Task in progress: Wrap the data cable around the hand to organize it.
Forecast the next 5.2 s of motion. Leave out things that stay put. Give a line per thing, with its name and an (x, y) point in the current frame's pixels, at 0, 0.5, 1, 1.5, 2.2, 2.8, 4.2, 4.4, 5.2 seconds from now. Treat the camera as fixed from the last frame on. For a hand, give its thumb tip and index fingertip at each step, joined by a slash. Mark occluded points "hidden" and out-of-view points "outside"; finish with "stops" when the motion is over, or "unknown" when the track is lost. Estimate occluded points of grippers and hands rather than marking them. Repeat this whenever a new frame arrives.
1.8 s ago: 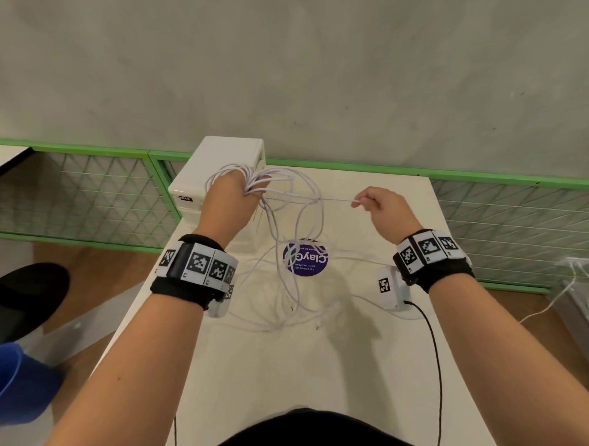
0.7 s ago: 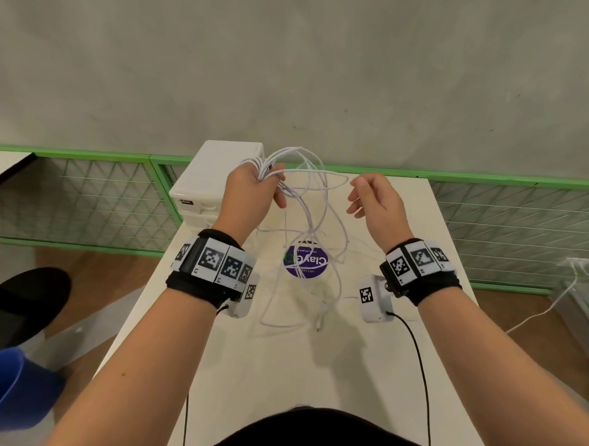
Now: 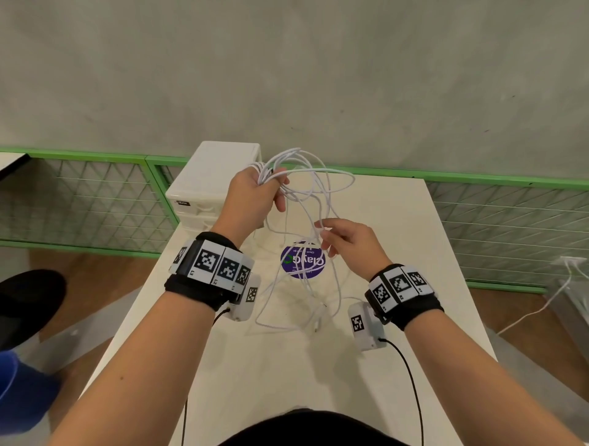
white data cable bundle: (296, 195) (294, 200) (301, 202) (302, 203) (306, 234) (311, 239) (304, 183) (307, 181) (300, 197)
left hand: (280, 170)/(284, 183) (287, 184)/(282, 198) (300, 205)/(296, 210) (303, 201)/(298, 209) (300, 235)/(289, 240) (305, 236)/(295, 246) (276, 172)/(280, 187) (231, 175)/(241, 183) (282, 167)/(289, 182)
right hand: (324, 231)/(315, 225) (331, 217)/(324, 207) (321, 226)/(309, 229) (322, 222)/(311, 208) (342, 172)/(336, 167) (323, 213)/(310, 198) (347, 203)/(336, 173) (387, 186)/(373, 186) (339, 198)/(327, 173)

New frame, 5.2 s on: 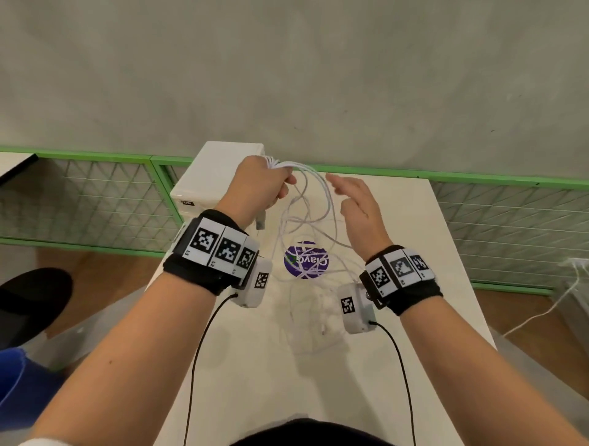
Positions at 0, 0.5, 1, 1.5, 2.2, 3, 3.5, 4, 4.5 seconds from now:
white data cable bundle: (304, 198) (307, 197) (312, 200) (291, 178) (302, 167) (255, 156) (260, 176) stops
left hand: (285, 168)/(292, 182) (286, 166)/(287, 171) (328, 212)/(306, 214) (283, 160)/(287, 181) (298, 149)/(304, 171) (221, 135)/(223, 144) (215, 152)/(216, 167) (242, 153)/(240, 171) (245, 160)/(244, 173)
right hand: (342, 198)/(330, 173) (313, 222)/(314, 229) (327, 191)/(326, 198) (344, 222)/(355, 198) (312, 206)/(295, 216) (412, 190)/(379, 216) (401, 204)/(402, 201) (353, 282)/(358, 290) (337, 233)/(345, 212)

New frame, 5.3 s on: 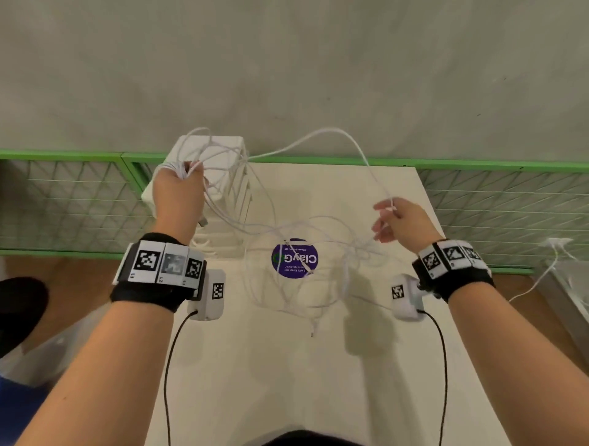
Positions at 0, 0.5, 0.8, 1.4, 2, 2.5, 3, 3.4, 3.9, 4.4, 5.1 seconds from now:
white data cable bundle: (235, 166) (296, 206) (307, 207) (281, 257) (249, 157) (237, 118) (246, 126) (257, 119) (219, 135) (298, 197) (236, 147)
left hand: (196, 160)/(198, 176) (306, 186)/(277, 192) (316, 215)/(301, 223) (224, 229)/(217, 245) (224, 135)/(229, 141) (199, 91)/(204, 98) (214, 100)/(222, 111) (231, 102)/(239, 116) (197, 112)/(184, 126) (313, 199)/(292, 213) (217, 139)/(212, 147)
right hand: (384, 210)/(375, 209) (321, 119)/(317, 108) (338, 87)/(335, 75) (425, 139)/(407, 132) (315, 300)/(317, 282) (334, 309)/(323, 286) (352, 249)/(343, 241) (267, 237)/(264, 240) (355, 246)/(352, 255) (325, 170)/(313, 175) (385, 243)/(377, 245)

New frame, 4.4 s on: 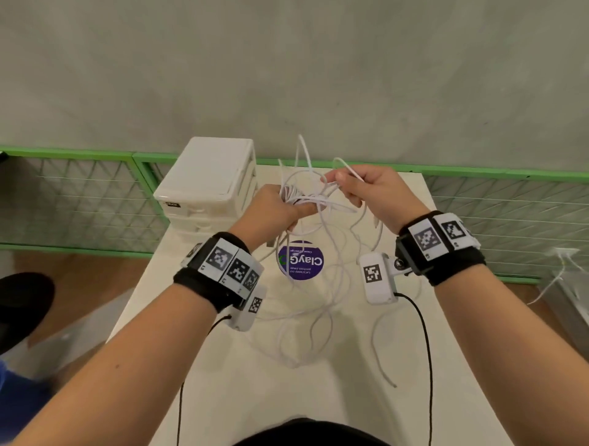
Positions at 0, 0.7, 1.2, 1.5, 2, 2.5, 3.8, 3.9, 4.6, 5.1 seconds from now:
white data cable bundle: (308, 199) (249, 149) (248, 149) (243, 154) (249, 165) (303, 197) (285, 158) (285, 155) (352, 145) (286, 152)
left hand: (323, 202)/(302, 214) (231, 141)/(227, 148) (219, 139)/(219, 145) (218, 146)/(215, 153) (226, 174)/(226, 182) (307, 184)/(297, 177) (269, 137)/(267, 146) (275, 135)/(272, 142) (333, 133)/(338, 153) (260, 123)/(266, 137)
right hand: (335, 173)/(324, 177) (391, 247)/(384, 249) (390, 185)/(393, 202) (403, 170)/(396, 175) (406, 110)/(388, 108) (337, 178)/(337, 184) (351, 202)/(340, 228) (304, 244)/(303, 270) (287, 251)/(289, 245) (309, 298)/(313, 285)

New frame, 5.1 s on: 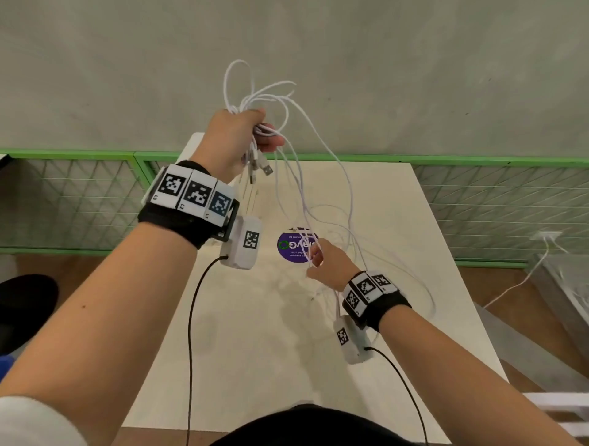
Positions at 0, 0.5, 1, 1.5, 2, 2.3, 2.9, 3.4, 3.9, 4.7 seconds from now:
white data cable bundle: (283, 138) (250, 166) (309, 186) (315, 203) (305, 195) (308, 172) (320, 200) (309, 201) (317, 165) (288, 209)
left hand: (261, 112)/(266, 124) (188, 129)/(198, 133) (315, 183)/(310, 191) (307, 221)/(296, 222) (304, 198)/(290, 214) (317, 177)/(299, 183) (325, 218)/(308, 220) (304, 214)/(299, 218) (320, 181)/(313, 179) (259, 183)/(260, 204)
right hand: (308, 271)/(311, 259) (397, 236)/(391, 233) (323, 184)/(320, 188) (372, 122)/(367, 130) (384, 176)/(382, 152) (340, 163)/(334, 140) (370, 109)/(359, 109) (423, 175)/(437, 164) (330, 155)/(328, 149) (411, 137)/(404, 139)

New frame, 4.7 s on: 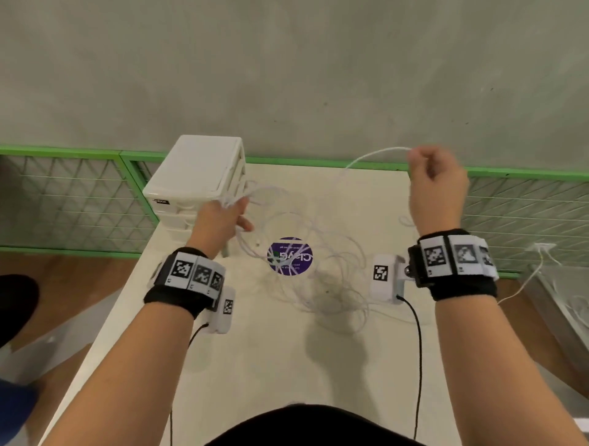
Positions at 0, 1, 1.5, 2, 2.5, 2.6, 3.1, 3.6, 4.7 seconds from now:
white data cable bundle: (276, 225) (251, 148) (234, 144) (243, 150) (261, 190) (264, 204) (266, 249) (271, 264) (276, 221)
left hand: (246, 195)/(246, 218) (219, 108)/(224, 129) (187, 81)/(195, 103) (215, 97)/(217, 117) (237, 143)/(241, 160) (246, 159)/(251, 175) (246, 242)/(248, 259) (235, 234)/(238, 247) (278, 190)/(274, 205)
right hand: (412, 152)/(404, 154) (322, 263)/(321, 244) (369, 300)/(374, 308) (339, 291)/(344, 280) (317, 331)/(330, 328) (323, 314)/(330, 320) (423, 232)/(422, 239) (405, 255)/(400, 252) (341, 228)/(331, 228)

